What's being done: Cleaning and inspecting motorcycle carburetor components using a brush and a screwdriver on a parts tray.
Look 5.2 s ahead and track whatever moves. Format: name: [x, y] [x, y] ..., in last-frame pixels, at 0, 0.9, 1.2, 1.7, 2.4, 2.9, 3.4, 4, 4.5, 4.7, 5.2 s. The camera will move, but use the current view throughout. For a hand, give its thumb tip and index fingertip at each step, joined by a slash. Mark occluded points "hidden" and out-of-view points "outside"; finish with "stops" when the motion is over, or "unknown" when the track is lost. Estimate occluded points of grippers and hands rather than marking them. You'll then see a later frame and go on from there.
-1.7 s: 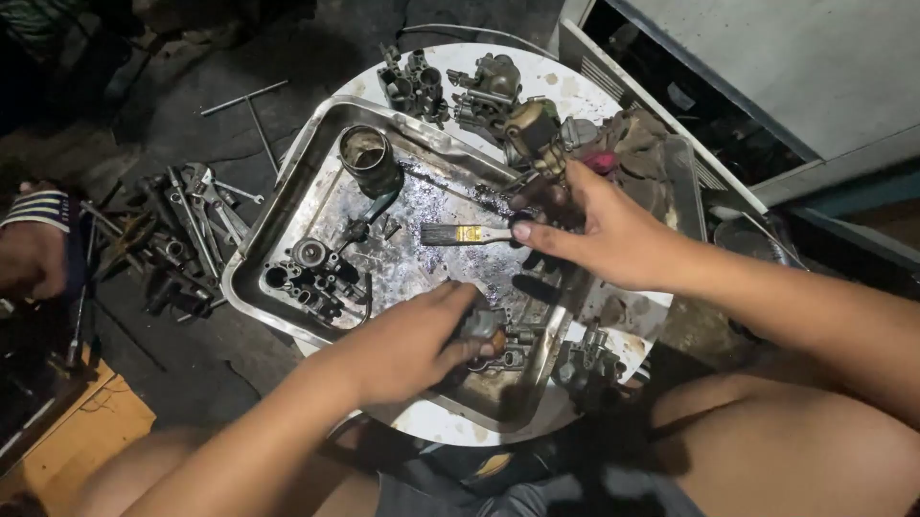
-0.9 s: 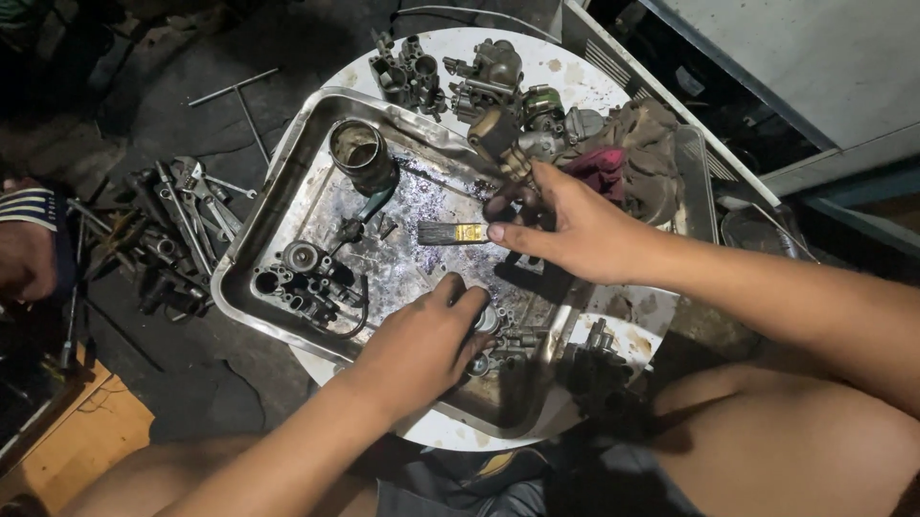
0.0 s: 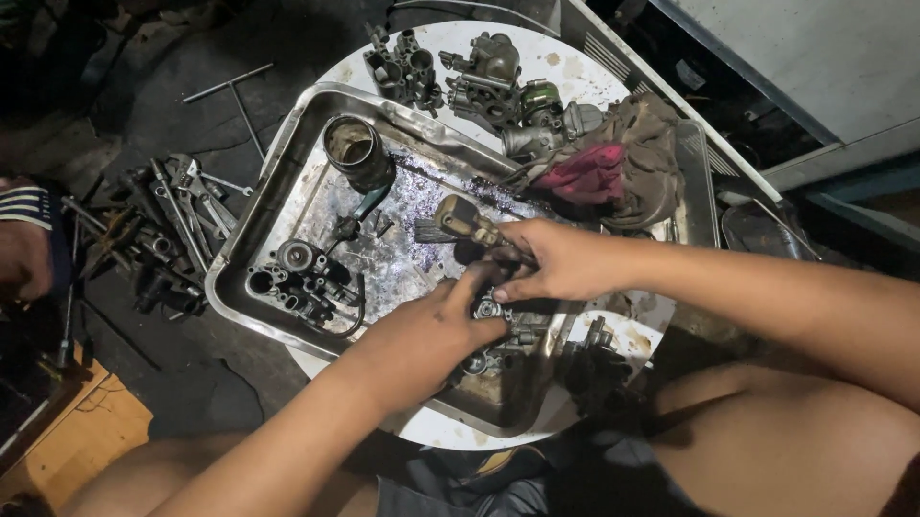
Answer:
long screwdriver with dirty yellow-black handle: [489, 237] [491, 274] [495, 255] [497, 230] [519, 194] [526, 183] [520, 199] [512, 208] [530, 217] [534, 219] [538, 227]
left hand: [442, 358]/[501, 327] [453, 341]/[455, 305] [448, 341]/[453, 298] [444, 349]/[457, 300] [488, 346]/[484, 306] [344, 261]/[335, 208] [353, 253]/[371, 216] [428, 308]/[451, 261] [452, 314]/[463, 281] [450, 331]/[462, 317] [451, 343]/[465, 324]
right hand: [497, 299]/[489, 277] [509, 322]/[508, 307] [501, 321]/[502, 295] [501, 252]/[501, 262] [509, 185]/[497, 159] [522, 164]/[523, 135] [502, 183]/[511, 155] [494, 194]/[503, 157] [513, 194]/[518, 152] [515, 202]/[519, 161] [518, 208]/[523, 167]

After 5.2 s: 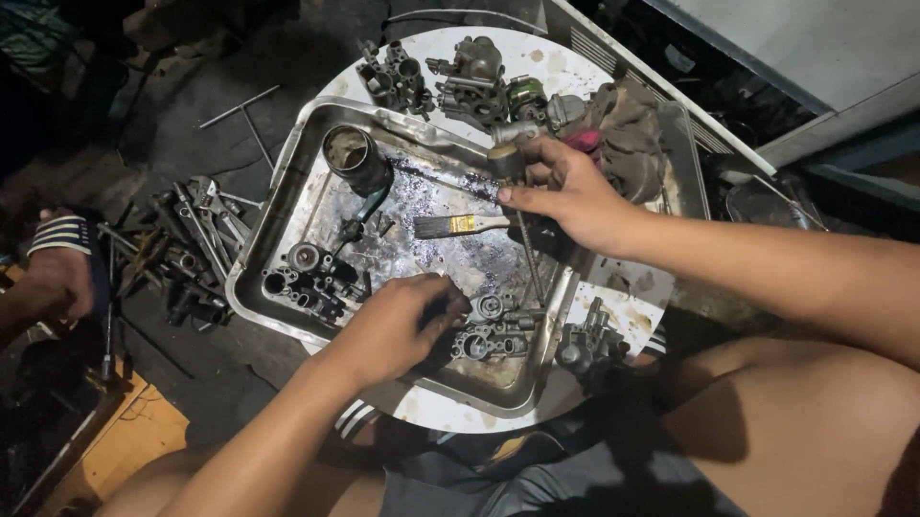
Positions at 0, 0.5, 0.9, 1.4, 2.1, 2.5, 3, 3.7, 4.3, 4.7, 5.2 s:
long screwdriver with dirty yellow-black handle: [517, 210] [516, 213] [518, 190] [525, 169] stops
left hand: [445, 324]/[458, 307] [447, 331]/[461, 307] [466, 330]/[447, 306] [467, 324]/[468, 295] [469, 333]/[468, 289] [465, 328]/[462, 289] [440, 341]/[477, 305] [463, 325]/[467, 299] [468, 322]/[467, 299] [461, 319]/[460, 295] [438, 342]/[475, 311]
right hand: [496, 193]/[500, 156] [499, 199]/[503, 163] [506, 176]/[506, 133] [515, 155]/[520, 110] [513, 159]/[518, 115] [511, 160]/[516, 119] [515, 160]/[519, 117] [511, 160]/[512, 117] [512, 164]/[512, 119] [509, 164]/[509, 122] [528, 158]/[533, 112]

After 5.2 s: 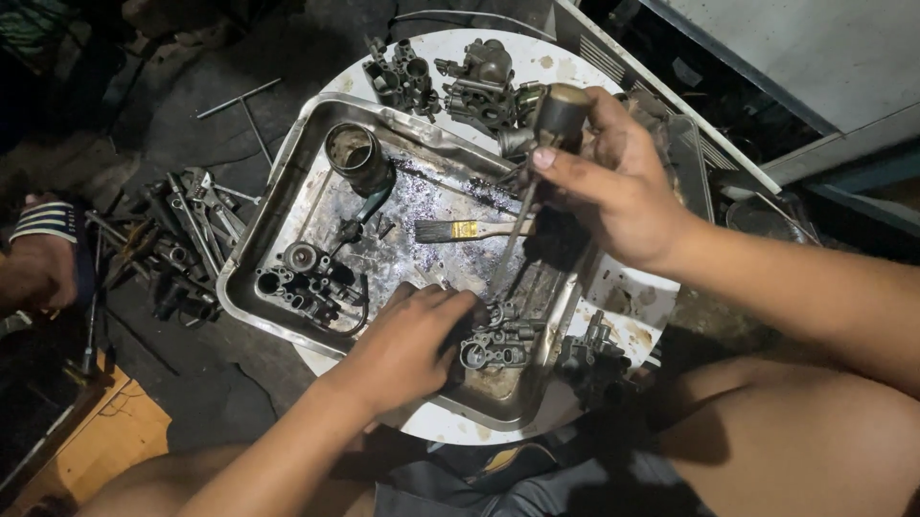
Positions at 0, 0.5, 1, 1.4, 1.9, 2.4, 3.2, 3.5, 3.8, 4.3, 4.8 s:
long screwdriver with dirty yellow-black handle: [535, 184] [495, 243] [485, 252] [486, 255] [488, 257] [488, 260] [489, 262] [487, 266] [482, 273] [469, 294] [432, 305]
grey metal carburetor body: [493, 335] [493, 335] [493, 335] [493, 335] [493, 335] [493, 335] [493, 335] [493, 335] [493, 335] [493, 335] [474, 346]
left hand: [437, 353]/[477, 322] [384, 344]/[409, 301] [393, 347]/[414, 306] [400, 347]/[419, 303] [424, 347]/[430, 313] [457, 333]/[449, 322] [452, 337]/[449, 324] [452, 340]/[449, 326] [453, 338]/[451, 325] [452, 332]/[457, 316] [408, 332]/[429, 303]
right hand: [544, 169]/[550, 121] [502, 247]/[502, 194] [492, 260]/[486, 205] [494, 266]/[484, 206] [495, 269]/[485, 212] [494, 276]/[488, 215] [493, 277]/[487, 219] [489, 283]/[487, 228] [479, 298]/[482, 238] [474, 327]/[435, 263] [446, 312]/[418, 292]

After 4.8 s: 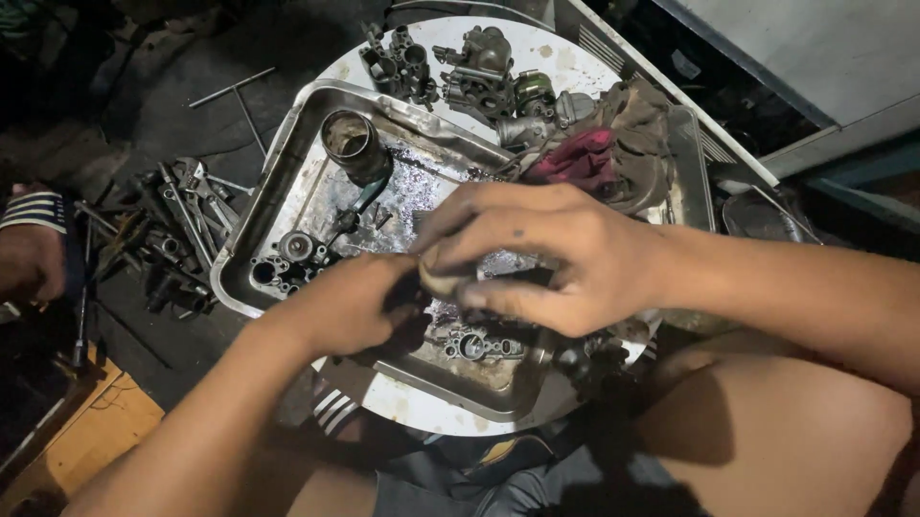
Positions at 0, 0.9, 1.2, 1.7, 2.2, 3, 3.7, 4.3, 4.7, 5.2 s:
long screwdriver with dirty yellow-black handle: [446, 283] [421, 288] [428, 283] [436, 242] [420, 260] [460, 230] [436, 265] [456, 258] [457, 267] [478, 270]
grey metal carburetor body: [482, 330] [449, 329] [441, 323] [447, 319] [431, 300] [444, 296] [454, 319] [473, 327] stops
left hand: [413, 317]/[434, 289] [349, 297]/[434, 235] [348, 299]/[439, 241] [362, 301]/[420, 239] [378, 302]/[424, 279] [452, 309]/[455, 289] [457, 311]/[460, 287] [469, 321]/[472, 294] stops
right hand: [458, 291]/[432, 268] [467, 317]/[448, 293] [454, 317]/[479, 304] [453, 267]/[480, 249] [460, 299]/[418, 262] [464, 267]/[464, 221] [462, 300]/[467, 266] [464, 287]/[474, 247] [469, 300]/[458, 251] [469, 305]/[463, 244]

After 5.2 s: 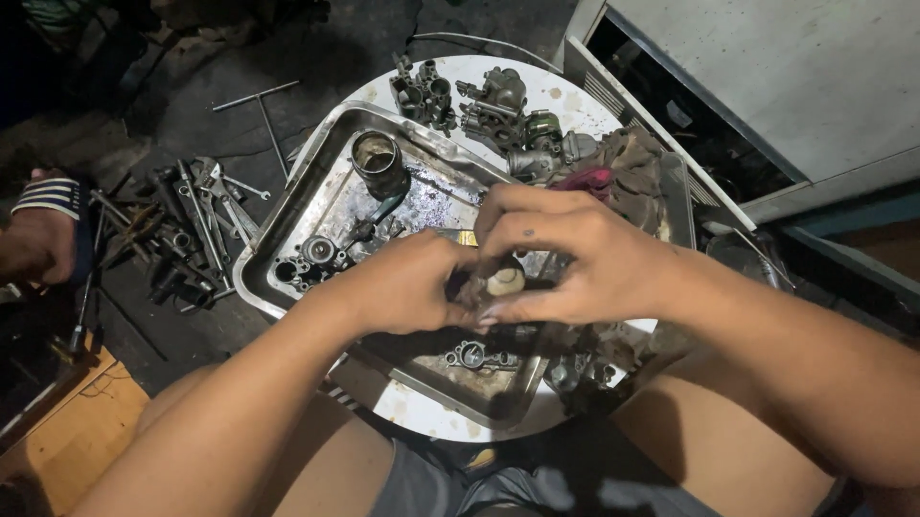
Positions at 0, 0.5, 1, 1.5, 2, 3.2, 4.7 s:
long screwdriver with dirty yellow-black handle: [497, 287] [486, 289] [491, 293] [481, 299] hidden hidden hidden
grey metal carburetor body: [482, 337] [480, 338] [480, 340] [480, 337] [478, 338] [480, 338] [464, 344]
left hand: [483, 331]/[483, 304] [470, 327]/[471, 303] [476, 337]/[474, 315] [457, 308]/[451, 307] [452, 312]/[437, 314] [463, 313]/[460, 312] [458, 373]/[455, 323]
right hand: [487, 316]/[486, 265] [485, 314]/[476, 277] [486, 307]/[472, 274] [487, 308]/[461, 292] [515, 302]/[456, 303] [509, 315]/[458, 306] [490, 293]/[440, 290]

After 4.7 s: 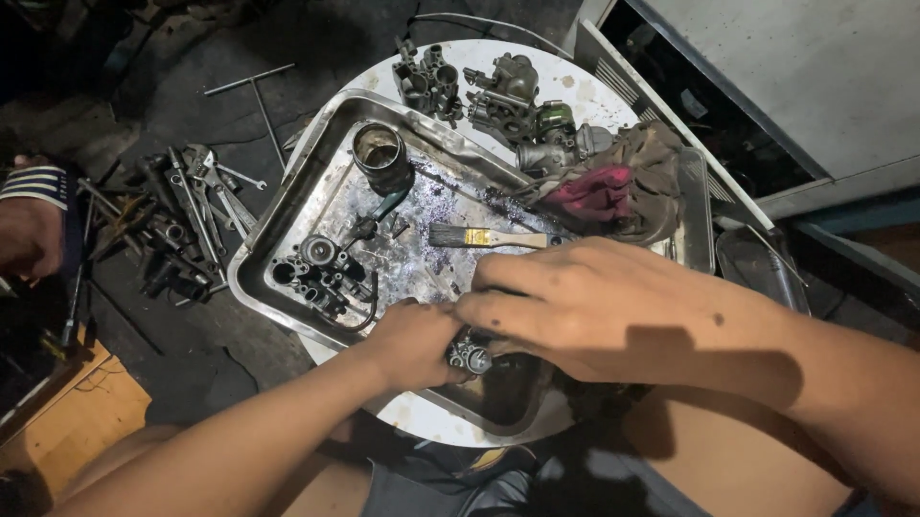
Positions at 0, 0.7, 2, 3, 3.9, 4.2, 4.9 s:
long screwdriver with dirty yellow-black handle: hidden [492, 316] hidden [601, 278] [594, 287] [590, 284] [618, 222]
grey metal carburetor body: [474, 349] [481, 348] [475, 347] [481, 286] [482, 284] [481, 277] [582, 289]
left hand: [468, 379]/[465, 326] [467, 381]/[455, 330] [477, 382]/[489, 297] [481, 342]/[486, 246] [481, 335]/[493, 242] [476, 321]/[491, 234] [592, 334]/[587, 259]
right hand: [513, 309]/[459, 305] [493, 342]/[493, 290] [540, 357]/[511, 328] [645, 264]/[609, 265] [626, 303]/[610, 290] [615, 297]/[603, 292] [621, 291]/[630, 251]

